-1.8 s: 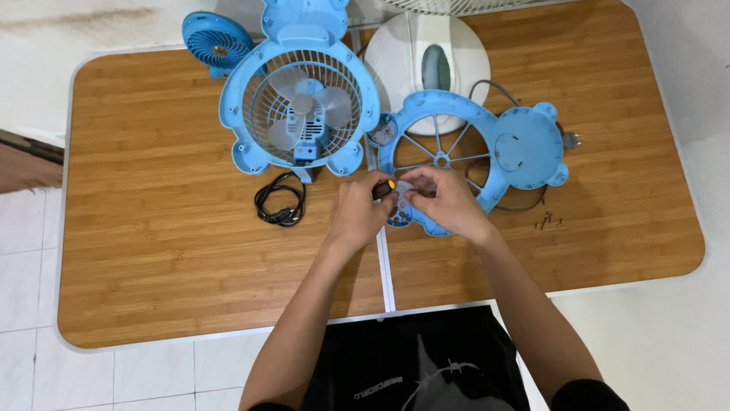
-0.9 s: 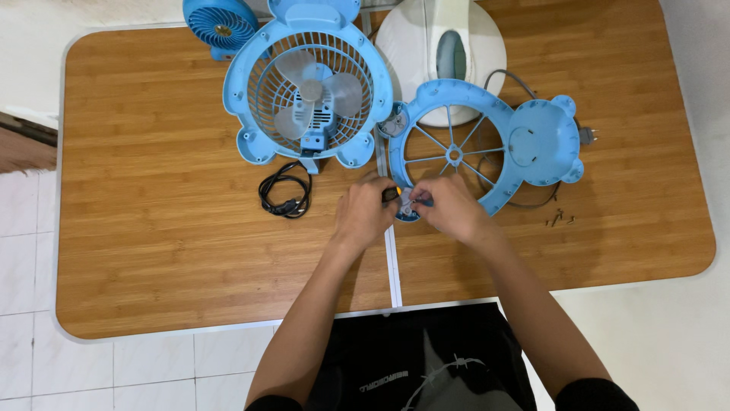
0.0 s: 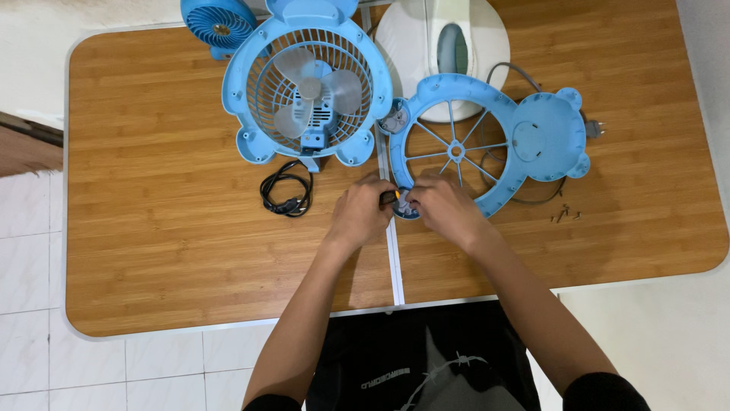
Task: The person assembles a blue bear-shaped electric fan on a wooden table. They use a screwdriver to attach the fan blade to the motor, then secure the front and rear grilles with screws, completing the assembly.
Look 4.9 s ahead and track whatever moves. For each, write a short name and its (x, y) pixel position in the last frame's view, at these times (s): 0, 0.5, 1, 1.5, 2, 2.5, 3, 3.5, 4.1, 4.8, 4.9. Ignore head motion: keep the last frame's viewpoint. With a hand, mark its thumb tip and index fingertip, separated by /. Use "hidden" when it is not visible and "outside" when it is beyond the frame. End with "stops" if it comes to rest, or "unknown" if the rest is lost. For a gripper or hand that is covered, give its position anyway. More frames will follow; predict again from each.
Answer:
right hand: (420, 207)/(409, 199) (418, 207)/(410, 203) (420, 205)/(414, 204) (418, 206)/(409, 202) (417, 207)/(408, 205) (415, 205)/(411, 201) (414, 207)/(411, 204) (416, 208)/(409, 206) (403, 207)/(400, 202) (404, 212)/(396, 201) (414, 209)/(408, 203)

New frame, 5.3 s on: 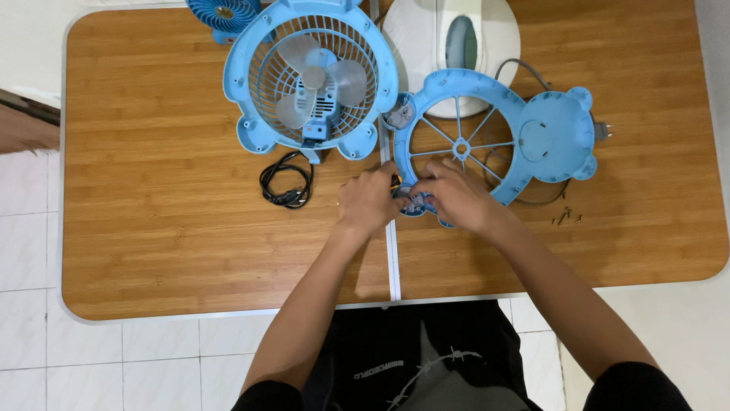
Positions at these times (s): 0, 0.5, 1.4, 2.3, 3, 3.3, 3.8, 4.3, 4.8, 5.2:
black and orange screwdriver: (396, 183) (402, 182) (400, 179) (402, 172) (517, 167) (533, 167) (514, 154) (435, 138) (399, 150) (401, 152)
small gray plastic plate: (414, 202) (414, 203) (413, 200) (418, 191) (416, 185) stops
small dark screw: hidden hidden hidden hidden hidden hidden hidden (474, 167) (426, 176) (425, 176)
left hand: (407, 205)/(394, 177) (405, 201)/(393, 173) (408, 197)/(392, 177) (410, 187)/(391, 167) (519, 179)/(522, 158) (531, 178)/(536, 157) (518, 164)/(518, 142) (446, 151)/(445, 125) (408, 157)/(396, 124) (406, 161)/(399, 121)
right hand: (430, 203)/(415, 197) (420, 204)/(418, 199) (420, 203)/(419, 196) (426, 188)/(419, 181) (572, 182)/(578, 175) (572, 186)/(581, 181) (590, 178)/(595, 169) (475, 175)/(476, 156) (423, 181)/(433, 154) (421, 181)/(430, 155)

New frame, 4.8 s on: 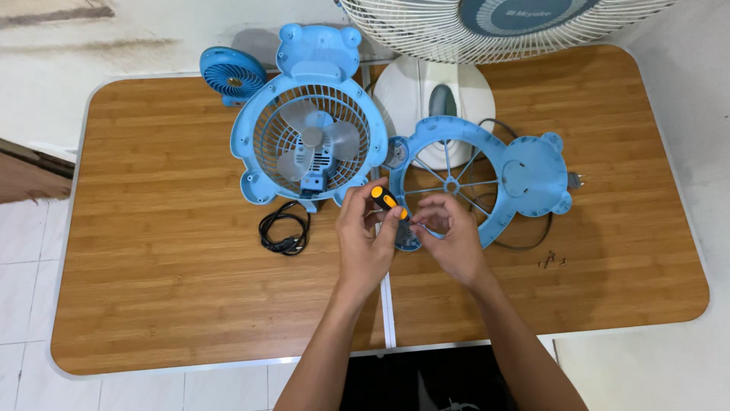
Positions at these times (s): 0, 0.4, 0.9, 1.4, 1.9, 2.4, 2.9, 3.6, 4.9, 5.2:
black and orange screwdriver: (390, 203) (391, 204) (408, 210) (409, 217) (413, 219) (423, 223) (421, 220) (415, 225) stops
left hand: (398, 209)/(387, 181) (397, 213)/(389, 178) (408, 219)/(411, 192) (408, 224)/(414, 203) (411, 228)/(422, 207) (411, 230)/(432, 208) (405, 225)/(409, 203) (418, 238)/(422, 216) (423, 239)/(415, 218) (422, 237)/(413, 218)
right hand: (413, 230)/(421, 205) (411, 230)/(419, 206) (410, 229)/(411, 207) (411, 231)/(405, 207) (421, 229)/(420, 214) (429, 224)/(434, 201) (422, 225)/(424, 212) (421, 228)/(414, 218) (412, 232)/(429, 220) (421, 233)/(414, 219)

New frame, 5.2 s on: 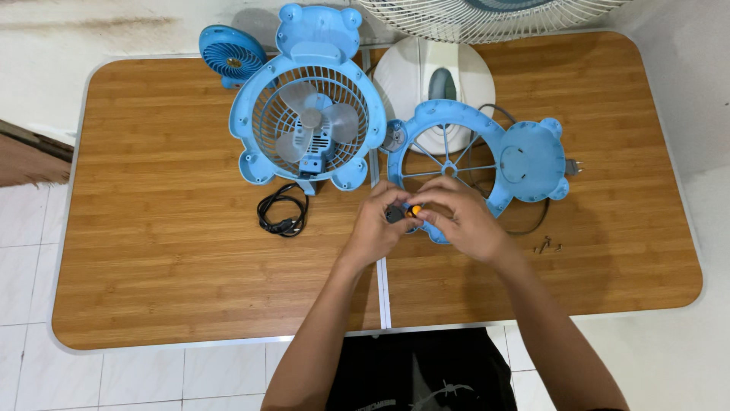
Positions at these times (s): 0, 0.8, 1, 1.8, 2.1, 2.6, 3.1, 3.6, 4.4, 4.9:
right hand: (419, 217)/(412, 203) (407, 217)/(414, 203) (418, 215)/(406, 205) (418, 215)/(404, 207) (414, 217)/(425, 208) (415, 220)/(400, 205) (404, 220)/(421, 207) (413, 217)/(408, 205) (415, 219)/(404, 208) (406, 220)/(425, 205)

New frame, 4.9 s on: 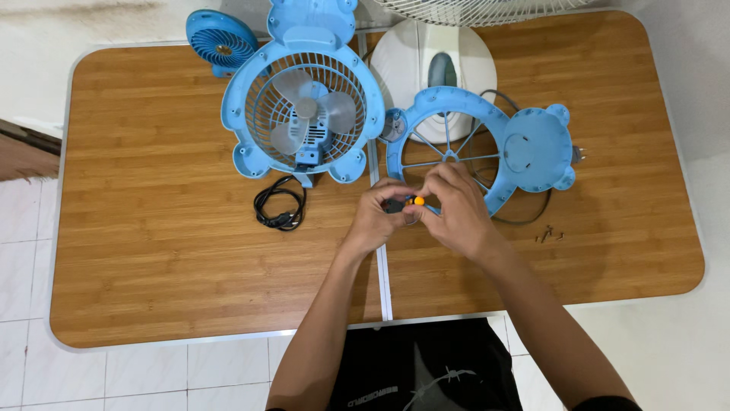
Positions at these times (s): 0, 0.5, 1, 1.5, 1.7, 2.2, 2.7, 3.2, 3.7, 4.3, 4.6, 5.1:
right hand: (407, 212)/(426, 197) (416, 212)/(409, 201) (414, 210)/(425, 203) (418, 213)/(408, 194) (421, 214)/(410, 201) (424, 208)/(419, 196) (416, 209)/(404, 192) (417, 213)/(408, 199) (413, 206)/(413, 193) (417, 216)/(407, 200) (409, 217)/(404, 203) (408, 213)/(411, 198)

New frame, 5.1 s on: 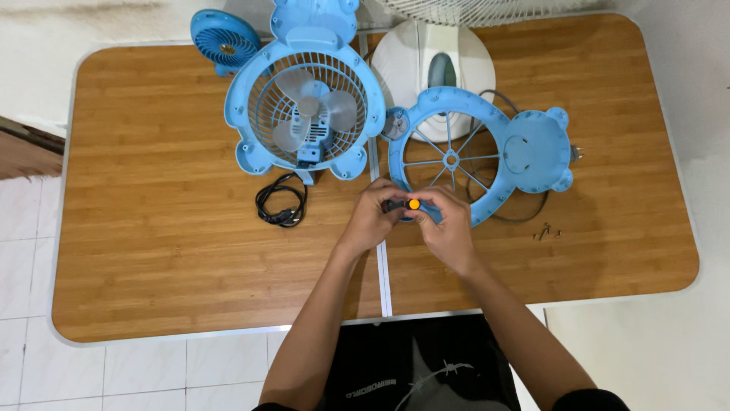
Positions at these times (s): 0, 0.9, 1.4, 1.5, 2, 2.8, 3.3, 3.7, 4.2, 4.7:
black and orange screwdriver: (413, 204) (418, 199) (416, 199) (415, 199) (419, 199) (393, 183) (428, 176) (428, 176) (429, 200) (399, 195)
blue bear-shaped spoked front grille: (464, 159) (464, 159) (464, 159) (464, 159) (464, 159) (464, 159) (467, 155) (467, 156) (472, 162) (439, 174)
left hand: (406, 212)/(409, 196) (408, 210)/(414, 194) (411, 209)/(411, 195) (412, 210)/(411, 195) (410, 210)/(414, 195) (395, 190)/(396, 178) (421, 185)/(418, 168) (414, 183)/(414, 165) (433, 209)/(433, 202) (400, 203)/(403, 187)
right hand: (407, 210)/(410, 194) (407, 203)/(421, 193) (413, 206)/(408, 193) (417, 205)/(408, 190) (414, 201)/(417, 187) (430, 201)/(435, 168) (434, 208)/(445, 173) (431, 216)/(444, 185) (453, 189)/(473, 156) (436, 206)/(434, 174)

